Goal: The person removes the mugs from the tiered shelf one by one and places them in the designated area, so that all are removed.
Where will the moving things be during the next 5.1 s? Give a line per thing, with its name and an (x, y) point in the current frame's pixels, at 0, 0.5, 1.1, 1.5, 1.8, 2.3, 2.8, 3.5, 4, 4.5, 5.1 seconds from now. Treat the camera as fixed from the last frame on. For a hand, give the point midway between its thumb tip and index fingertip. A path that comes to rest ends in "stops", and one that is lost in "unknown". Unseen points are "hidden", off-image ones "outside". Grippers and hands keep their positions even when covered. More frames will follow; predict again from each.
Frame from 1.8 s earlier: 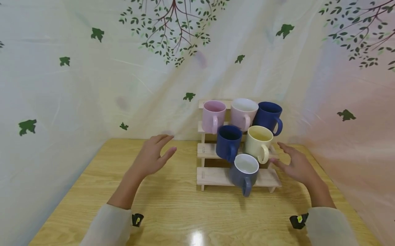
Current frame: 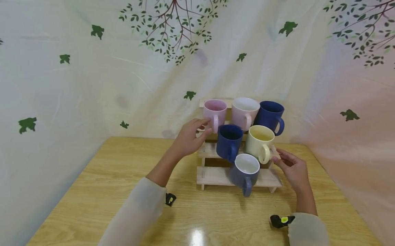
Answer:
pink mug: (215, 115) (215, 115) (215, 114) (215, 114) (215, 114) (212, 115) (197, 112) (164, 115) (149, 125) (144, 131) (140, 136)
left hand: (211, 125) (216, 122) (219, 120) (220, 120) (219, 119) (213, 120) (197, 119) (166, 121) (150, 128) (144, 133) (139, 139)

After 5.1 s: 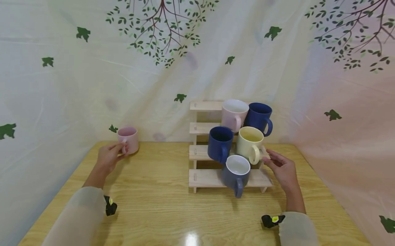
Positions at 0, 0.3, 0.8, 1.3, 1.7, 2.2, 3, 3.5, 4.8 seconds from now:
left hand: (128, 143) (127, 145) (124, 147) (123, 148) (123, 147) (117, 137) (139, 124) (158, 119) (208, 123)

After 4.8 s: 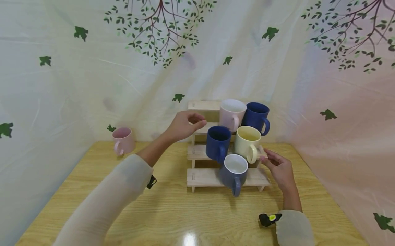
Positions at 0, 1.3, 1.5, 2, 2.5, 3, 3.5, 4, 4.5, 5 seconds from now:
pale pink mug with white inside: (233, 115) (233, 115) (233, 115) (233, 115) (233, 115) (233, 112) (233, 112) (233, 112) (233, 110) (230, 103)
left hand: (206, 122) (235, 127) (237, 126) (238, 124) (238, 123) (240, 123) (239, 122) (238, 121) (235, 118) (231, 110)

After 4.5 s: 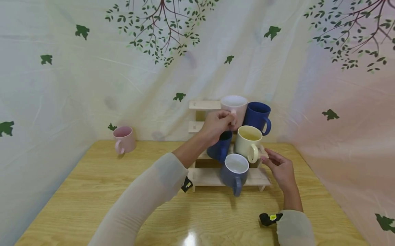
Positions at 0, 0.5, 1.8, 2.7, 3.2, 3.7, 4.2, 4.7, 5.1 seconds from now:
pale pink mug with white inside: (234, 110) (231, 102) (180, 93) (157, 109) (151, 120) (146, 130) (142, 136) stops
left hand: (237, 117) (232, 109) (181, 101) (158, 112) (152, 123) (146, 134) (143, 141) stops

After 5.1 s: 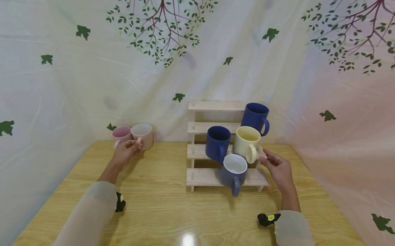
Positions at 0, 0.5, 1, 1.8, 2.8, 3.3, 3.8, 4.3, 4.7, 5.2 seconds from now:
left hand: (142, 144) (142, 144) (142, 143) (137, 133) (163, 125) (183, 126) (203, 127) (214, 126) (219, 123) (227, 121)

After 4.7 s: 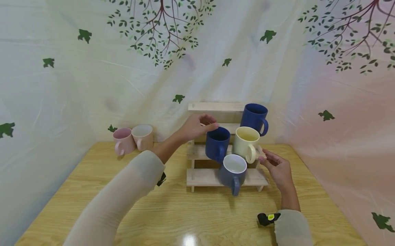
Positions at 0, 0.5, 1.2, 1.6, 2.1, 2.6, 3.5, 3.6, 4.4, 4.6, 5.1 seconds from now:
left hand: (218, 124) (226, 121) (239, 123) (250, 125) (260, 124) (264, 124) (267, 127) (269, 128) (270, 126) stops

